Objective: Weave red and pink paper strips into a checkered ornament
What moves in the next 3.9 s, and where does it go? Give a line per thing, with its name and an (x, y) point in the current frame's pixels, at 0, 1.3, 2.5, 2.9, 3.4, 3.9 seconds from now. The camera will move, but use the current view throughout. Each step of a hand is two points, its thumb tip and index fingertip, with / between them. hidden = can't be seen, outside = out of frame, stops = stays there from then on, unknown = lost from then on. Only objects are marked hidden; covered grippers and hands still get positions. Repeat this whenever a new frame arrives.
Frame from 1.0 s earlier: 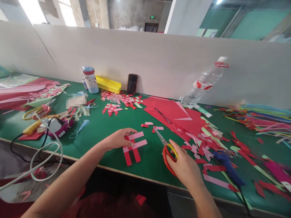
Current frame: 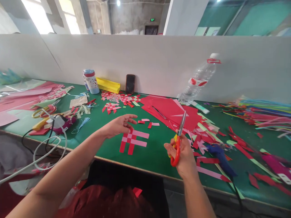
red and yellow handled scissors: (177, 142) (158, 114) (148, 122) (148, 123) (148, 124) (149, 121)
red and pink woven paper ornament: (130, 139) (126, 103) (124, 101) (124, 101) (123, 101) (117, 100)
left hand: (130, 132)/(137, 118) (127, 107)/(127, 110) (127, 105)/(127, 108) (127, 105)/(127, 109) (126, 105)/(127, 108) (123, 102)/(123, 107)
right hand: (164, 141)/(172, 132) (152, 115)/(153, 109) (144, 121)/(143, 121) (143, 121)/(143, 121) (143, 122)/(143, 122) (148, 120)/(146, 120)

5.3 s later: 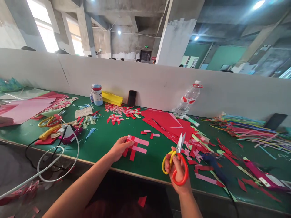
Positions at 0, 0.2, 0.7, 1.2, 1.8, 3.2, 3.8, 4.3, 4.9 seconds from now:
red and yellow handled scissors: (177, 159) (174, 167) (155, 182) (149, 178) (152, 180) (152, 181) (153, 183) (154, 183) (153, 185)
red and pink woven paper ornament: (134, 145) (131, 142) (133, 147) (133, 147) (134, 149) (134, 154) stops
left hand: (136, 142)/(135, 142) (132, 139)/(132, 140) (133, 143)/(134, 143) (133, 143)/(135, 143) (134, 143)/(135, 146) (135, 148)/(136, 151) (136, 148)/(137, 153) stops
right hand: (174, 155)/(172, 147) (173, 169)/(167, 157) (150, 186)/(151, 174) (149, 184)/(145, 172) (150, 184)/(148, 173) (150, 183)/(147, 172) (150, 184)/(148, 175) (152, 186)/(149, 176) (150, 187)/(150, 177)

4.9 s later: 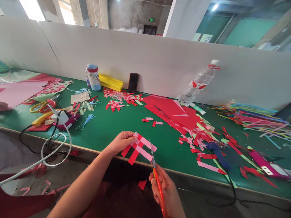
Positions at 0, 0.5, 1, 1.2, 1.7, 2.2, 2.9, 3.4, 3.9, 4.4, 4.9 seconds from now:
red and yellow handled scissors: (155, 172) (163, 173) (160, 174) (160, 172) (159, 172) (161, 172) (160, 174) (161, 173) (160, 172) (160, 172) (154, 173)
red and pink woven paper ornament: (138, 145) (137, 138) (142, 136) (143, 138) (142, 138) (139, 131) (142, 130) (144, 139) (144, 139) (140, 132) (142, 131)
left hand: (140, 137)/(141, 142) (136, 131)/(138, 134) (143, 131)/(142, 134) (144, 132)/(144, 136) (144, 132)/(143, 136) (140, 127)/(138, 130) (141, 128)/(137, 130) (145, 136)/(139, 138) (144, 136)/(139, 139) (139, 131)/(135, 134) (141, 131)/(138, 132)
right hand: (151, 174)/(151, 164) (158, 178)/(156, 166) (155, 176)/(152, 165) (156, 176)/(154, 165) (152, 177)/(152, 166) (160, 176)/(154, 166) (156, 187)/(152, 166) (155, 180)/(152, 163) unknown

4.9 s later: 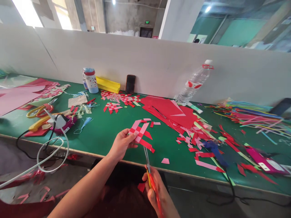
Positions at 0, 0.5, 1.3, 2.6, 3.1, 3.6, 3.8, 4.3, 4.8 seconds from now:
red and yellow handled scissors: (150, 174) (151, 173) (150, 172) (168, 145) (172, 145) stops
red and pink woven paper ornament: (140, 132) (139, 134) (138, 133) (131, 135) (132, 142) stops
small red and pink paper scraps: (151, 123) (151, 123) (151, 123) (151, 123) (151, 123) (151, 123) (151, 123) (143, 122) (145, 143)
left hand: (138, 132)/(136, 134) (139, 134)/(135, 136) (137, 132)/(134, 134) (128, 136)/(129, 127) (119, 130)/(118, 126) (121, 132)/(120, 128) (120, 132)/(120, 128) (120, 131)/(121, 128) (127, 138)/(129, 131)
right hand: (150, 187)/(146, 167) (150, 183)/(147, 166) (148, 179)/(146, 167) (171, 150)/(168, 143) (161, 156)/(158, 155) (153, 140)/(148, 138) (151, 127)/(150, 123) (141, 124)/(142, 120) (141, 145)/(139, 135)

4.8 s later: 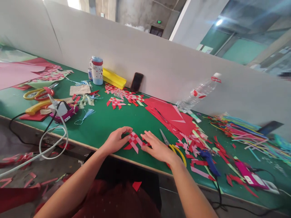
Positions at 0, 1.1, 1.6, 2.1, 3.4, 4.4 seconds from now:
small red and pink paper scraps: (146, 144) hidden (164, 157) (216, 161) hidden hidden
left hand: (130, 137)/(133, 130) (139, 193)/(145, 199) (137, 188)/(137, 193) (179, 166)/(182, 170) (151, 128)/(149, 126) (132, 136)/(134, 135)
right hand: (142, 145)/(141, 135) (151, 152)/(143, 149) (162, 148)/(159, 146) (210, 153)/(209, 151) (215, 130)/(218, 129) (202, 131)/(201, 129)

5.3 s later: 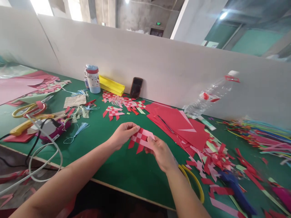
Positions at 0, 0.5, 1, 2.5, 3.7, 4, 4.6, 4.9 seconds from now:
red and pink woven paper ornament: (141, 138) (146, 143) (146, 146) (138, 132) (126, 133) stops
red, pink and green woven paper ornament: (113, 111) (113, 111) (113, 111) (121, 120) (120, 125) (120, 125) (120, 124) (120, 122)
left hand: (142, 126)/(138, 132) (142, 139)/(140, 138) (143, 143)/(144, 139) (119, 121)/(120, 119) (112, 121)/(117, 118) (113, 120)/(117, 120) (115, 120)/(117, 120) (119, 122)/(116, 111)
right hand: (146, 136)/(142, 140) (149, 143)/(148, 137) (152, 145)/(149, 141) (141, 131)/(139, 131) (129, 134)/(127, 128) (124, 139)/(123, 132) stops

